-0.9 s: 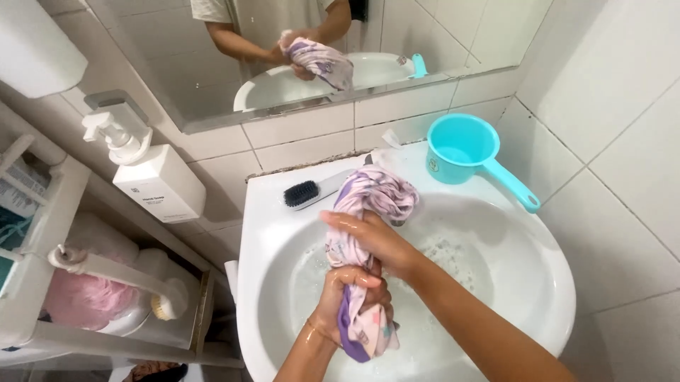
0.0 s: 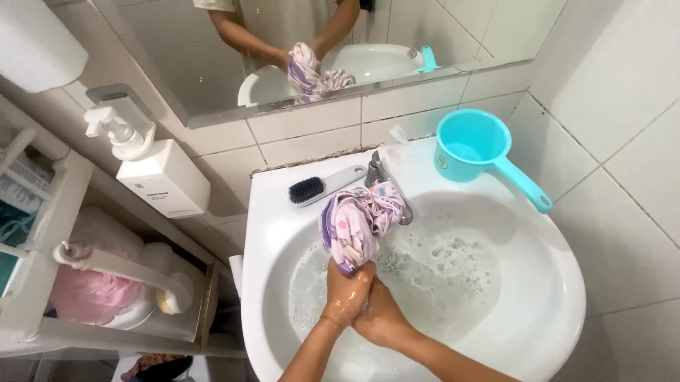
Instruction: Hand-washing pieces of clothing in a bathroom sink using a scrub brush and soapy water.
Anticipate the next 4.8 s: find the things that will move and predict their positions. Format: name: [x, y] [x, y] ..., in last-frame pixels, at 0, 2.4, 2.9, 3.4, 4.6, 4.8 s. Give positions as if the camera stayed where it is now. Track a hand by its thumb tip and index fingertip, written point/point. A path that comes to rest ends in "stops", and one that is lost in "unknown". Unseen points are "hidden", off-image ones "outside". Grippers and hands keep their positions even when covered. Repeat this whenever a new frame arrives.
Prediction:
pink and purple patterned garment: [357, 225] [102, 375] [119, 371] stops
rust-brown garment: hidden outside outside outside [317, 302] [338, 305]
left hand: [368, 268]/[371, 259] [103, 371]/[106, 377] outside outside [207, 264]/[199, 238] [318, 295]/[317, 272]

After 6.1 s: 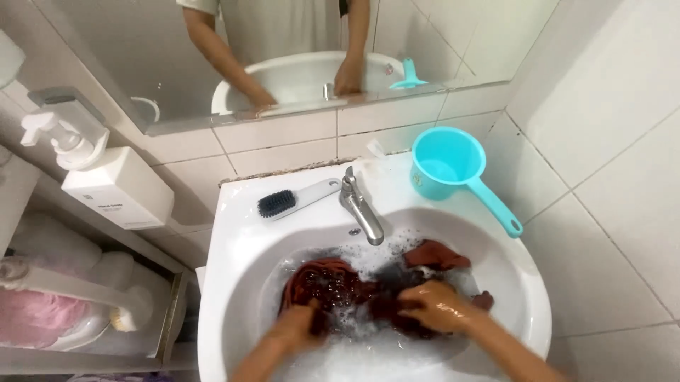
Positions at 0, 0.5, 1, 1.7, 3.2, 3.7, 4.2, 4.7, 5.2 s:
rust-brown garment: [367, 293] [390, 290] [380, 310] [425, 253] [357, 280] [434, 237] [379, 240] [271, 312] [233, 299]
gray scrub brush with dark bristles: [295, 198] [295, 198] [295, 198] [295, 198] [295, 198] [295, 198] [295, 198] [295, 198] [269, 204]
left hand: [318, 342]/[314, 313] [209, 261]/[208, 266] [328, 297]/[313, 253] [286, 238]/[290, 241] [223, 254]/[224, 263] [221, 251]/[231, 231] [165, 214]/[167, 227] [176, 254]/[161, 257] [195, 226]/[190, 228]
right hand: [403, 313]/[400, 301] [521, 226]/[512, 221] [400, 264]/[400, 256] [529, 173]/[529, 166] [467, 213]/[466, 215] outside [588, 38]/[572, 49] [385, 266]/[399, 261] [301, 205]/[292, 188]

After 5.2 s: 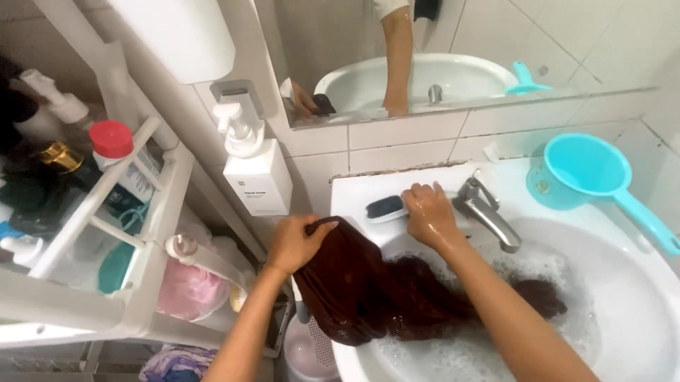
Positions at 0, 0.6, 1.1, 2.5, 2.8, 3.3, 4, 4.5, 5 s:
rust-brown garment: [377, 292] [377, 281] [392, 267] [392, 254] [395, 239] [388, 264] [396, 235] [393, 256] [390, 253]
gray scrub brush with dark bristles: [397, 206] [409, 256] [481, 230] [395, 181] [361, 242] [396, 200] [352, 240] [397, 193] [404, 180]
left hand: [335, 222]/[324, 224] [370, 211]/[347, 218] [366, 219]/[352, 227] [375, 253]/[350, 213] [363, 269]/[334, 214] [360, 273]/[327, 212] [360, 265]/[325, 245] [364, 272]/[327, 246] [363, 273]/[325, 245]
right hand: [417, 209]/[408, 192] [387, 270]/[394, 262] [447, 253]/[456, 250] [383, 196]/[400, 164] [363, 245]/[363, 208] [383, 223]/[381, 199] [380, 228]/[372, 208] [384, 205]/[392, 210] [380, 197]/[381, 183]

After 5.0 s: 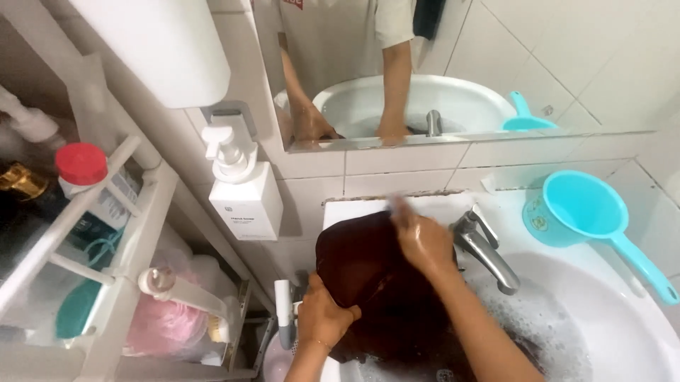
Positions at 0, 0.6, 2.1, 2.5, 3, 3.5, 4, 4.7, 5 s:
rust-brown garment: [388, 292] [391, 301] [490, 355] [537, 354] [611, 314] [475, 366] [461, 329] [482, 341] [473, 298]
gray scrub brush with dark bristles: [404, 214] [412, 214] [552, 310] [577, 381] stops
left hand: [358, 313]/[318, 280] [357, 317]/[320, 282] [496, 317]/[496, 303] [512, 332]/[498, 313] [413, 277]/[400, 275] [380, 352]/[369, 344] [406, 325]/[370, 300] [366, 312]/[338, 300] [332, 275]/[316, 243]
right hand: [378, 231]/[380, 214] [393, 224]/[401, 222] [534, 326]/[556, 296] [623, 295]/[617, 293] outside outside [521, 326]/[545, 303] [639, 295]/[611, 310] [652, 238]/[624, 253]

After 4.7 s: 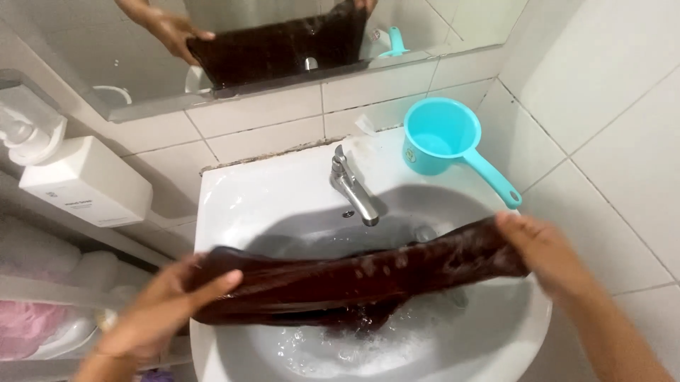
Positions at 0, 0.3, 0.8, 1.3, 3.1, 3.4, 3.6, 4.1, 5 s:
rust-brown garment: [361, 281] [339, 242] [350, 266] [342, 287] [356, 131] [341, 185] [350, 276] [360, 282] [378, 270]
left hand: [235, 272]/[223, 264] [179, 240]/[177, 209] [294, 289]/[286, 259] [275, 298]/[276, 289] outside/[21, 16] [47, 97]/[47, 91] [158, 307]/[154, 302] [243, 274]/[232, 264] [340, 261]/[327, 229]
right hand: [503, 218]/[486, 235] [506, 162]/[489, 180] [391, 269]/[409, 231] [411, 263]/[419, 248] unknown

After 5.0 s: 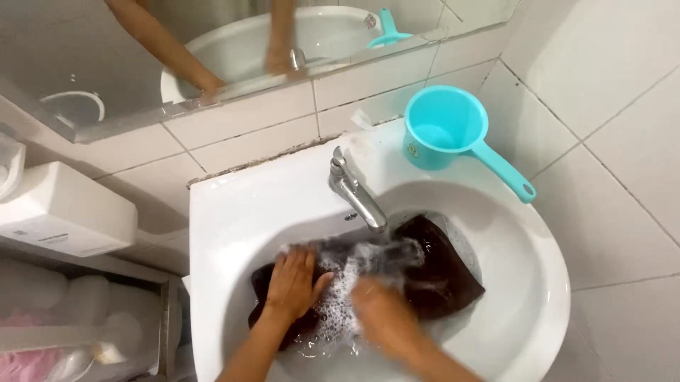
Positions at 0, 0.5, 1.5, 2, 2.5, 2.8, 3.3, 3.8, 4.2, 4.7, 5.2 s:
rust-brown garment: [372, 278] [364, 294] [160, 170] [130, 257] [216, 269] [216, 270] [225, 261] [211, 271] [225, 278] [227, 275] [243, 253]
gray scrub brush with dark bristles: [455, 309] [455, 309] [455, 309] [455, 309] [455, 309] [349, 296] [284, 270] [245, 254] [215, 235] [212, 243] [205, 289]
left hand: [332, 272]/[314, 239] [317, 306]/[300, 318] unknown
right hand: [354, 300]/[353, 307] [306, 361]/[291, 348] [212, 304]/[251, 211] [294, 144]/[284, 129] [319, 243]/[300, 217] [346, 319]/[354, 276] [257, 252]/[292, 240] [245, 248]/[279, 219] [224, 226]/[239, 206] [207, 291]/[207, 273] [261, 197]/[274, 193]

